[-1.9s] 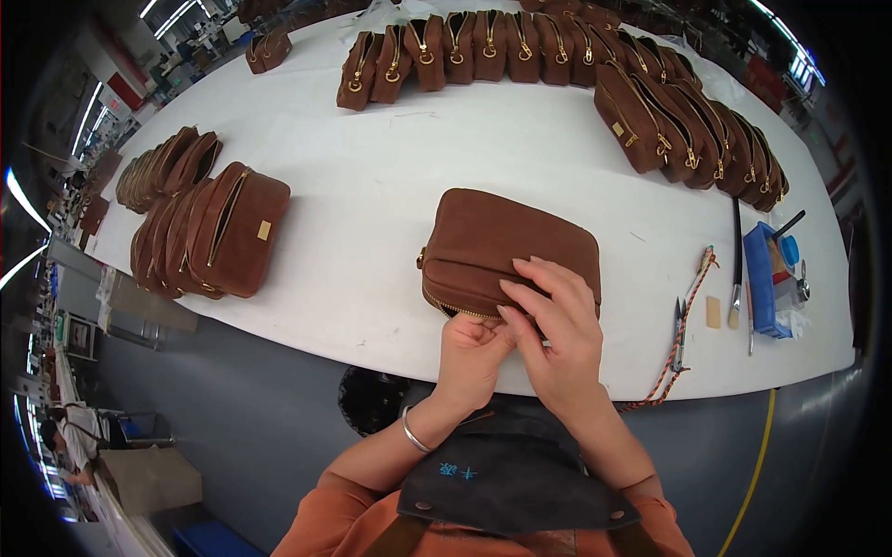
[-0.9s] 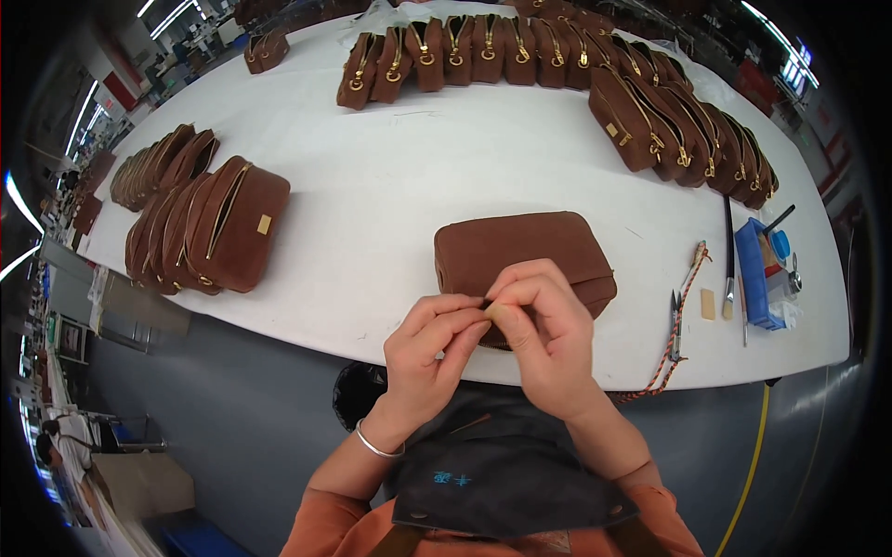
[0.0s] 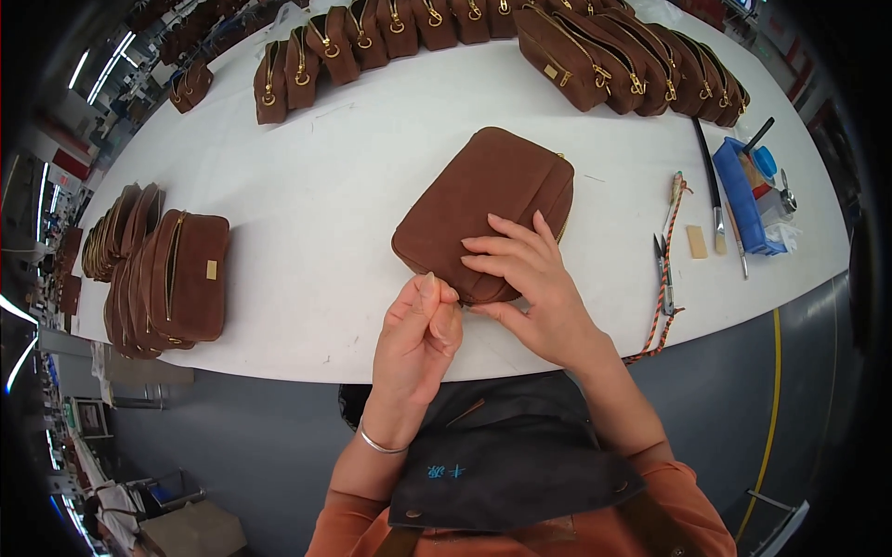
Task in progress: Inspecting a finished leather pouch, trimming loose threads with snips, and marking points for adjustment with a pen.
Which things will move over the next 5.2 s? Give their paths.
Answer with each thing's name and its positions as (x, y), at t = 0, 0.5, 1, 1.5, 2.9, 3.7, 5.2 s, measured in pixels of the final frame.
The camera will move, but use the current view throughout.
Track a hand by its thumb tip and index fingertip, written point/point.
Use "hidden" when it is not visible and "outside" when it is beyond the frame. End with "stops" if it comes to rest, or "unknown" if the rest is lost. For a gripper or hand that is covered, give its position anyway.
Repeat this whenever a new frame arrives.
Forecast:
metal thread snips: (663, 273) (663, 273) (663, 273) (663, 273) (663, 273) (646, 265) (707, 270)
left hand: (419, 279)/(445, 294) (456, 323)/(473, 326) (450, 367)/(412, 389) (337, 417)/(336, 412) (477, 307)/(475, 257) (505, 299)/(496, 277) (500, 297)/(495, 287)
right hand: (483, 309)/(474, 265) (485, 311)/(476, 269) (485, 306)/(464, 278) (483, 311)/(470, 262) (674, 273)/(679, 256) (653, 280)/(656, 257) (707, 273)/(710, 241)

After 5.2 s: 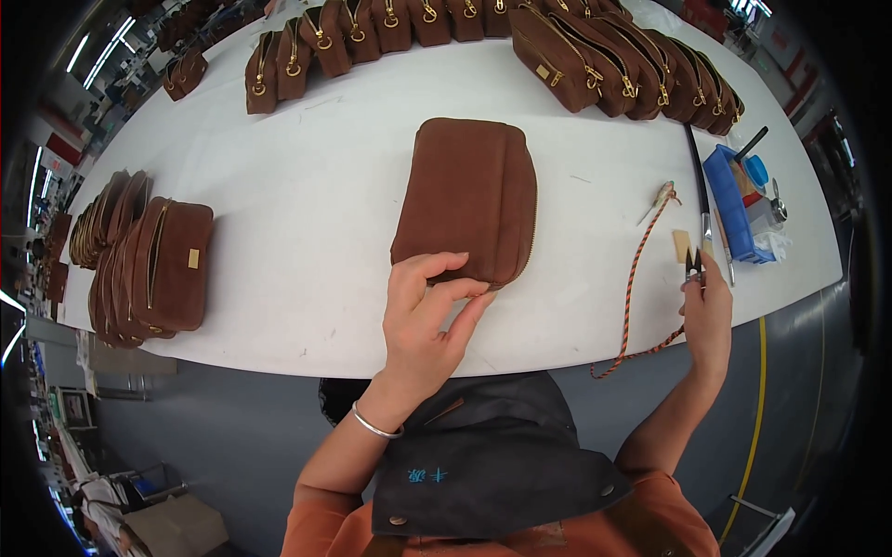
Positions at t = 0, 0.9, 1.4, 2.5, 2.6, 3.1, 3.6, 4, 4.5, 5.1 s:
brown leather zip pouch: (466, 203) (470, 202) (470, 201) (469, 203) (472, 199) (469, 197) (472, 260) (481, 266) (471, 271) (463, 275)
metal thread snips: (694, 274) (620, 261) (542, 267) (527, 289) (525, 288) (561, 258) (588, 238) (588, 227) (567, 242) (563, 225)
left hand: (479, 294)/(473, 284) (467, 268)/(464, 263) (472, 260)/(464, 263) (413, 239)/(421, 235) (446, 239)/(468, 224) (466, 215)/(460, 202) (479, 174)/(485, 180) (500, 196)/(502, 211) (513, 214)/(506, 229) (515, 217)/(506, 235)
right hand: (693, 277)/(697, 245) (592, 253)/(591, 239) (509, 262)/(506, 266) (482, 286)/(494, 277) (480, 283)/(493, 275) (512, 249)/(518, 223) (551, 246)/(561, 186) (566, 237)/(564, 179) (563, 256)/(544, 220) (558, 255)/(531, 230)

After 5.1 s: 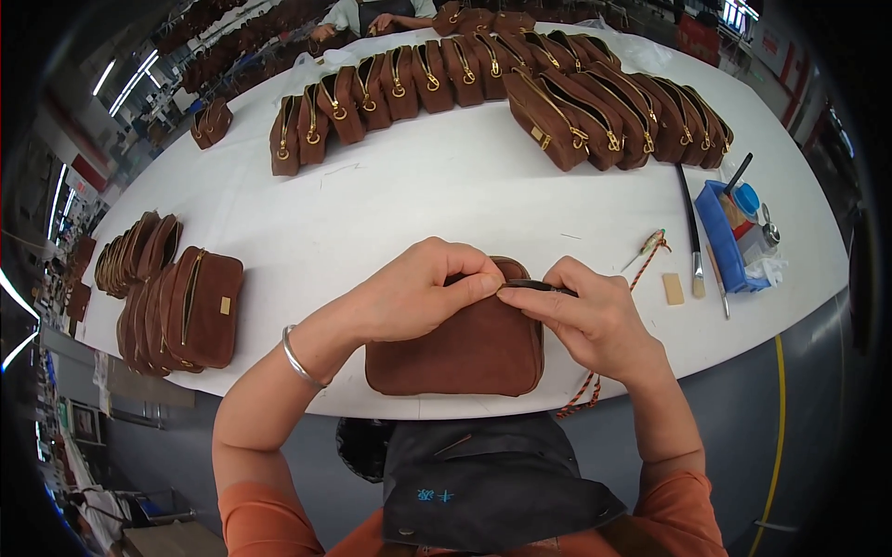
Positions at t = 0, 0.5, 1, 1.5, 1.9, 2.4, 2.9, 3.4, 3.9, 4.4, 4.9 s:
brown leather zip pouch: (456, 331) (451, 317) (419, 228) (422, 228) (373, 227) (343, 249) (356, 259) (363, 248) (366, 261) (397, 279) (450, 290)
metal thread snips: (537, 287) (561, 264) (502, 355) (528, 314) (538, 298) (530, 319) stops
left hand: (497, 282)/(492, 297) (486, 251)/(487, 273) (365, 182)/(382, 182) (417, 231)/(414, 236) (310, 220)/(343, 210) (293, 274)/(308, 254) (301, 280)/(318, 264) (298, 248)/(321, 238) (304, 265)/(327, 255) (322, 269)/(358, 264) (401, 282)/(418, 304)
right hand: (537, 311)/(510, 293) (561, 286)/(544, 256) (524, 371)/(501, 351) (530, 320)/(518, 290) (531, 314)/(544, 274) (465, 345)/(479, 285) (367, 436)/(366, 369) (321, 446)/(321, 375) (349, 435)/(348, 429) (446, 333)/(428, 360) (501, 299)/(518, 277)

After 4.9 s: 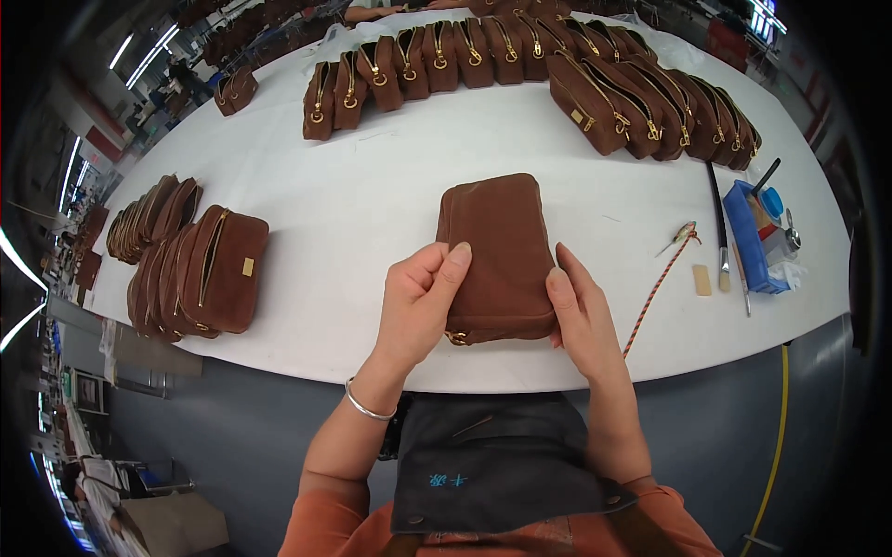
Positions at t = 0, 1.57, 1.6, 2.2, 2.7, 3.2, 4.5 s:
brown leather zip pouch: (498, 258) (495, 310) (496, 311) (496, 308) (496, 311) (478, 329) (435, 249)
left hand: (450, 245)/(464, 270) (434, 280)/(463, 275) (432, 279)/(462, 272) (417, 262)/(458, 257) (419, 279)/(461, 268) (439, 302)/(459, 265) (353, 220)/(376, 195)
right hand: (551, 269)/(560, 252) (544, 309)/(559, 241) (545, 311)/(560, 241) (552, 310)/(566, 238) (462, 295)/(473, 274) (511, 295)/(484, 246) (671, 232)/(683, 218)

